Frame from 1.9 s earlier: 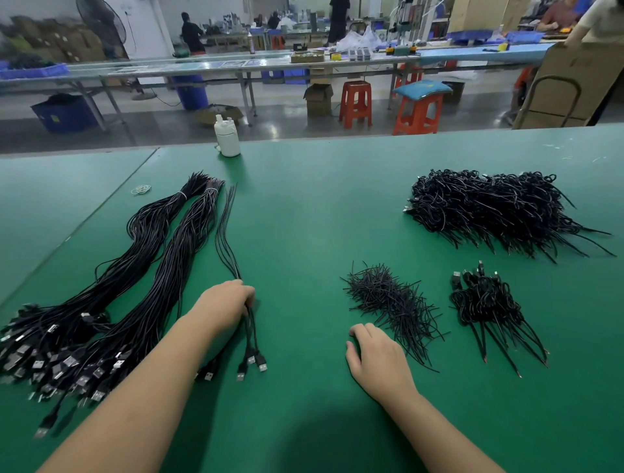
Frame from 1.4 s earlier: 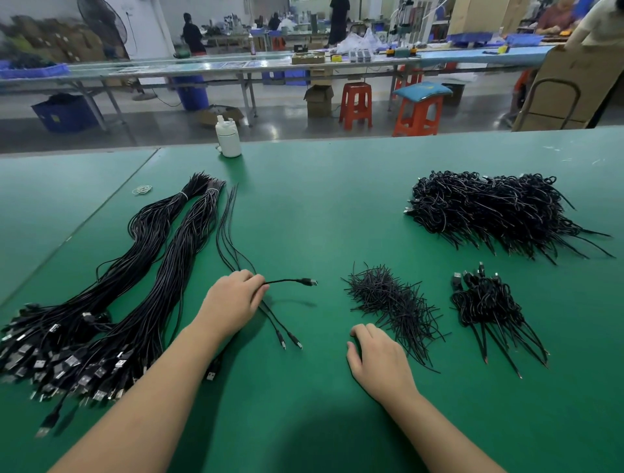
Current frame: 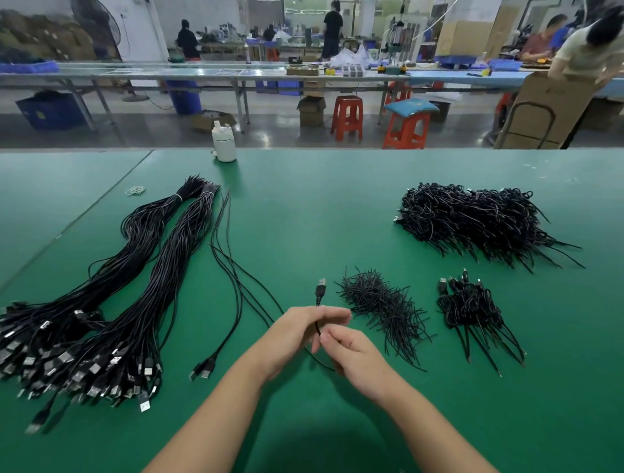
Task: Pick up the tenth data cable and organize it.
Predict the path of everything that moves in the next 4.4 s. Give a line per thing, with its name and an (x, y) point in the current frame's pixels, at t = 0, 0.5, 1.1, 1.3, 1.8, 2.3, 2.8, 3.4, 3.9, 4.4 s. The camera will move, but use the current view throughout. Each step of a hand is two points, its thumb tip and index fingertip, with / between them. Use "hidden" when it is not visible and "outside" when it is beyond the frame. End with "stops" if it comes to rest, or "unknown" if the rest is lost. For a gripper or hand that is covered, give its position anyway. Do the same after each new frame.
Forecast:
black USB data cable: (312, 353) (314, 338) (298, 325) (284, 320) (292, 319) (315, 327) (304, 321) (312, 330) (320, 338) (324, 330)
left hand: (324, 307)/(348, 311) (295, 261)/(312, 281) (290, 299)/(313, 300) (268, 276)/(290, 277) (283, 293)/(305, 291) (318, 337)/(320, 358) (300, 297)/(316, 302) (319, 307)/(331, 318) (328, 313)/(342, 334) (331, 321)/(324, 334)
right hand: (322, 332)/(317, 352) (324, 316)/(328, 338) (312, 328)/(318, 352) (307, 337)/(327, 361) (305, 330)/(312, 352) (325, 314)/(331, 330) (307, 333)/(310, 358) (305, 353)/(334, 301) (304, 358)/(310, 329) (326, 339)/(325, 341)

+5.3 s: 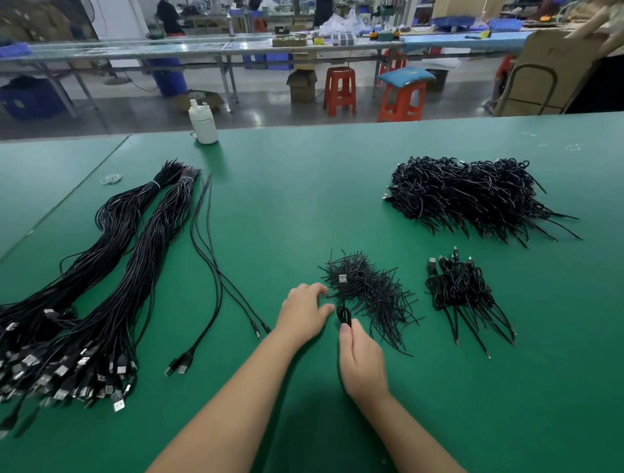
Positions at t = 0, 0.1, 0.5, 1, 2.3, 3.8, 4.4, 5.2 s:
black USB data cable: (343, 315) (346, 315) (343, 317) (330, 326) (313, 338) (328, 338) (323, 312) (318, 322)
black twist tie: hidden (331, 295) (324, 298) (327, 320) (314, 335) (326, 326) (316, 315) (316, 317)
left hand: (331, 303)/(327, 292) (336, 297)/(331, 290) (314, 293)/(315, 297) (309, 328)/(319, 327) (316, 326)/(308, 330) (321, 324)/(320, 323) (313, 317)/(313, 320) (313, 318)/(312, 320)
right hand: (344, 326)/(347, 347) (344, 324)/(349, 345) (344, 325)/(345, 343) (332, 334)/(334, 346) (316, 339)/(320, 344) (321, 332)/(315, 329) (323, 316)/(311, 310) (322, 316)/(316, 324)

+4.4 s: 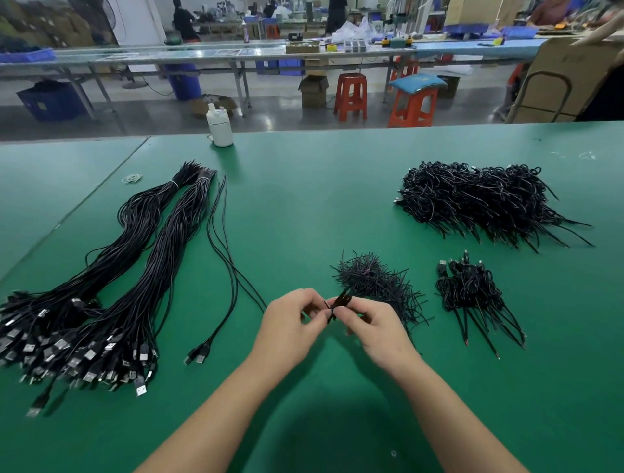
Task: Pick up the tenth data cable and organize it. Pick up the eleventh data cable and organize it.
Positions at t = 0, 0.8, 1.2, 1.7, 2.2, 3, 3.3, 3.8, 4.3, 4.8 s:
black USB data cable: (338, 305) (334, 314) (342, 323) (337, 324) (329, 318) (354, 324) (434, 281) (450, 282) (450, 285) hidden
black USB data cable: (235, 270) (235, 270) (235, 270) (235, 270) (235, 270) (235, 270) (235, 270) (235, 270) (243, 278) (261, 299)
black twist tie: (331, 309) (331, 311) (331, 313) (334, 317) (326, 315) (348, 309) (432, 278) hidden hidden hidden
left hand: (328, 311)/(327, 314) (328, 311)/(327, 313) (326, 316)/(328, 316) (332, 318)/(330, 319) (321, 313)/(320, 315) (336, 314)/(340, 310) (291, 317)/(287, 306) (287, 315)/(286, 310) (284, 327)/(288, 318) (321, 309)/(319, 305)
right hand: (337, 310)/(326, 304) (336, 311)/(330, 317) (337, 313)/(330, 310) (336, 306)/(333, 294) (335, 327)/(326, 304) (348, 307)/(344, 324) (427, 274)/(433, 291) (449, 278)/(469, 286) (337, 323)/(331, 324) (321, 325)/(308, 323)

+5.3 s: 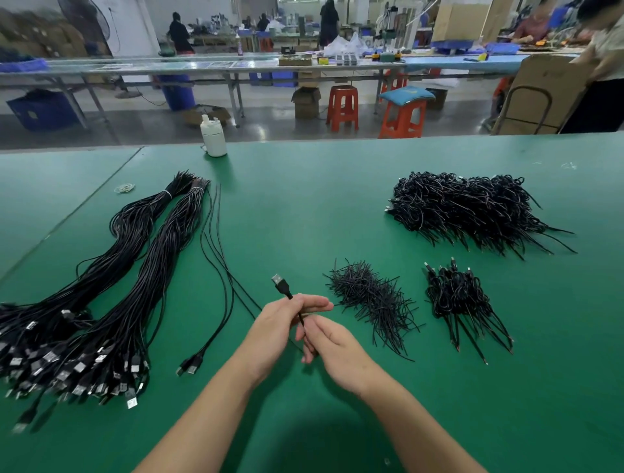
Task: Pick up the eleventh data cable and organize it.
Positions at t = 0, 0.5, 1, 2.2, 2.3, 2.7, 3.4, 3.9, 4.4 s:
black USB data cable: (295, 317) (300, 326) (314, 327) (285, 317) (294, 322) (287, 313) (304, 313) (315, 333) (308, 341)
left hand: (300, 296)/(326, 303) (287, 279)/(319, 283) (307, 331)/(318, 356) (282, 279)/(302, 283) (298, 306)/(318, 325) (288, 288)/(308, 289) (306, 287)/(318, 304) (325, 309)/(341, 336) (322, 316)/(333, 344)
right hand: (306, 321)/(297, 341) (301, 327)/(300, 350) (316, 298)/(324, 323) (310, 321)/(324, 343) (316, 315)/(326, 338) (312, 315)/(311, 337) (299, 334)/(301, 312) (298, 351)/(298, 338) (295, 361)/(307, 349)

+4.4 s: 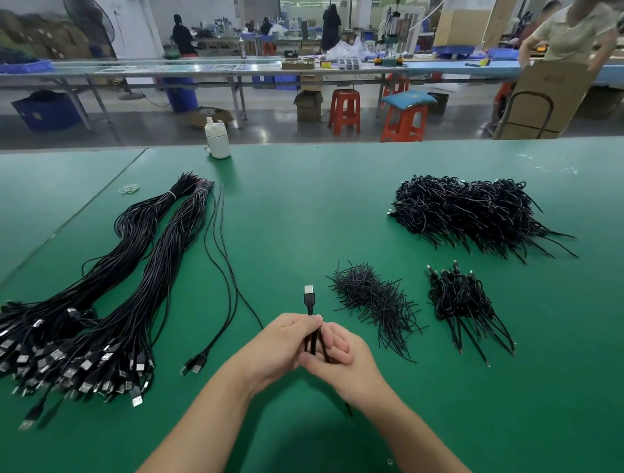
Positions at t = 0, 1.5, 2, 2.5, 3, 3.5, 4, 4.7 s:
black USB data cable: (313, 340) (325, 336) (322, 325) (365, 320) (360, 319) (347, 327) (346, 326) (341, 336)
black twist tie: hidden hidden hidden (341, 309) (342, 316) (336, 324) (354, 326) (342, 333)
left hand: (327, 316)/(338, 344) (342, 344)/(320, 338) (330, 324)/(323, 329) (331, 317)/(326, 308) (336, 313)/(333, 317) (329, 326)/(333, 328) (334, 333)/(336, 338) (334, 322)/(340, 329)
right hand: (300, 361)/(311, 349) (320, 346)/(321, 345) (318, 341)/(302, 327) (361, 326)/(358, 346) (359, 325)/(359, 344) (346, 336)/(345, 353) (348, 332)/(344, 347) (341, 340)/(346, 353)

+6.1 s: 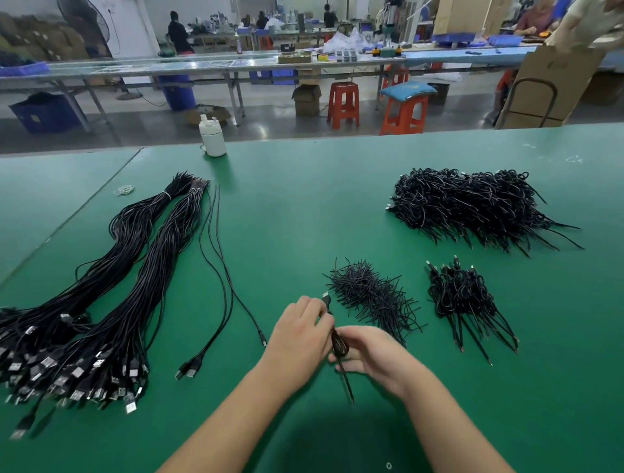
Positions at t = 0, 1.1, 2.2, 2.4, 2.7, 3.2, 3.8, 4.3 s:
black USB data cable: (337, 342) (335, 323) (341, 326) (339, 316) (337, 310) (338, 324) (327, 317) (337, 329)
black twist tie: (333, 335) (331, 318) (337, 315) (332, 310) (330, 314) (335, 317) (326, 320) (335, 320)
left hand: (327, 329)/(324, 328) (326, 319)/(324, 321) (329, 319)/(325, 326) (325, 314)/(323, 315) (324, 321)/(319, 321) (324, 321)/(326, 322) (329, 325)/(330, 322) (324, 321)/(328, 324)
right hand: (335, 336)/(325, 343) (334, 316)/(332, 318) (341, 312)/(346, 303) (339, 317)/(330, 303) (334, 317)/(334, 319) (340, 310)/(331, 321) (337, 316)/(329, 309) (335, 317)/(326, 320)

